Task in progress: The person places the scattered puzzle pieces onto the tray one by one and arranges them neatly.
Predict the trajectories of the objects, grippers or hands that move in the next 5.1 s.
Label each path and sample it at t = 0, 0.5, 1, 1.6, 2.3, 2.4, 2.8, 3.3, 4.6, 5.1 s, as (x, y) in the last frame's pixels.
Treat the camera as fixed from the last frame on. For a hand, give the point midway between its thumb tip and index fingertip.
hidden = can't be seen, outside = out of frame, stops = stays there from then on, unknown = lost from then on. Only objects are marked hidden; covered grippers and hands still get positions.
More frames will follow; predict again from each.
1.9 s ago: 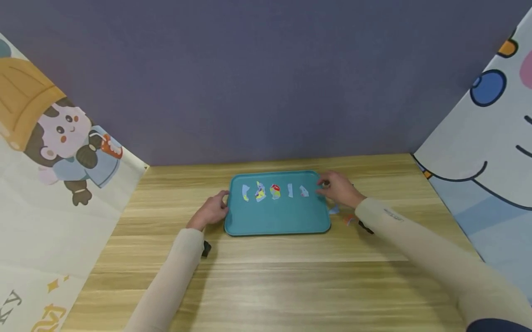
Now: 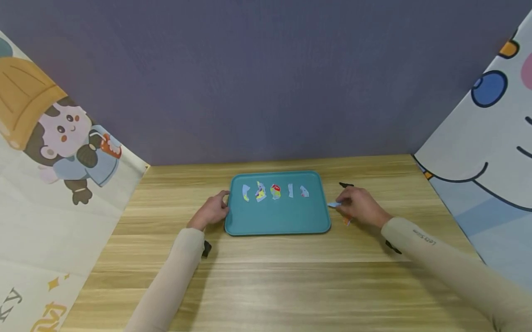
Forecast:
light blue triangular puzzle piece: (334, 204) (325, 200) (302, 205) (265, 213) (255, 214) stops
right hand: (341, 207) (333, 204) (307, 209) (271, 215) (259, 216) (258, 216) (255, 214) (281, 196) (351, 207) (347, 218)

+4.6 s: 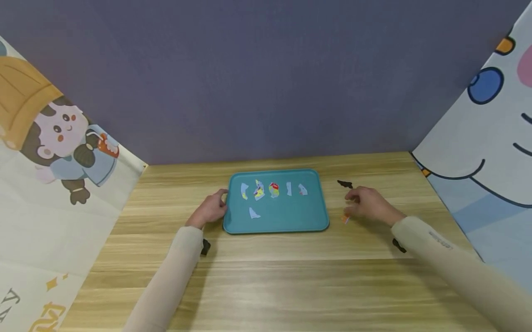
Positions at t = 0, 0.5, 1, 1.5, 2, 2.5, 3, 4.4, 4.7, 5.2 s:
orange puzzle piece: (347, 217) (347, 215) (347, 215) (348, 216) (348, 216) (334, 206) (310, 200) (271, 212) stops
right hand: (349, 205) (345, 216) (348, 218) (350, 218) (349, 218) (336, 208) (313, 202) (271, 214) (276, 210) (299, 188)

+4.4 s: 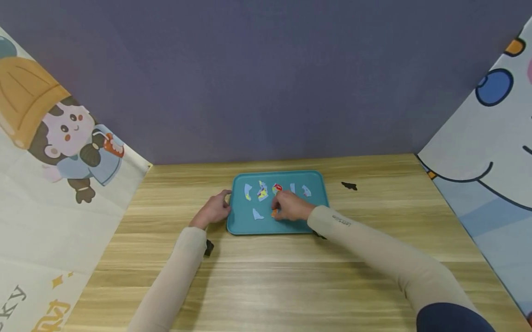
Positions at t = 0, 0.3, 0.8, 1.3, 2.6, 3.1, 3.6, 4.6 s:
black puzzle piece: (349, 186) (349, 186) (349, 186) hidden (346, 187) (338, 181) (324, 187) hidden
right hand: (275, 215) (279, 211) (303, 189) (336, 180) (350, 190) (341, 186) (326, 191) unknown

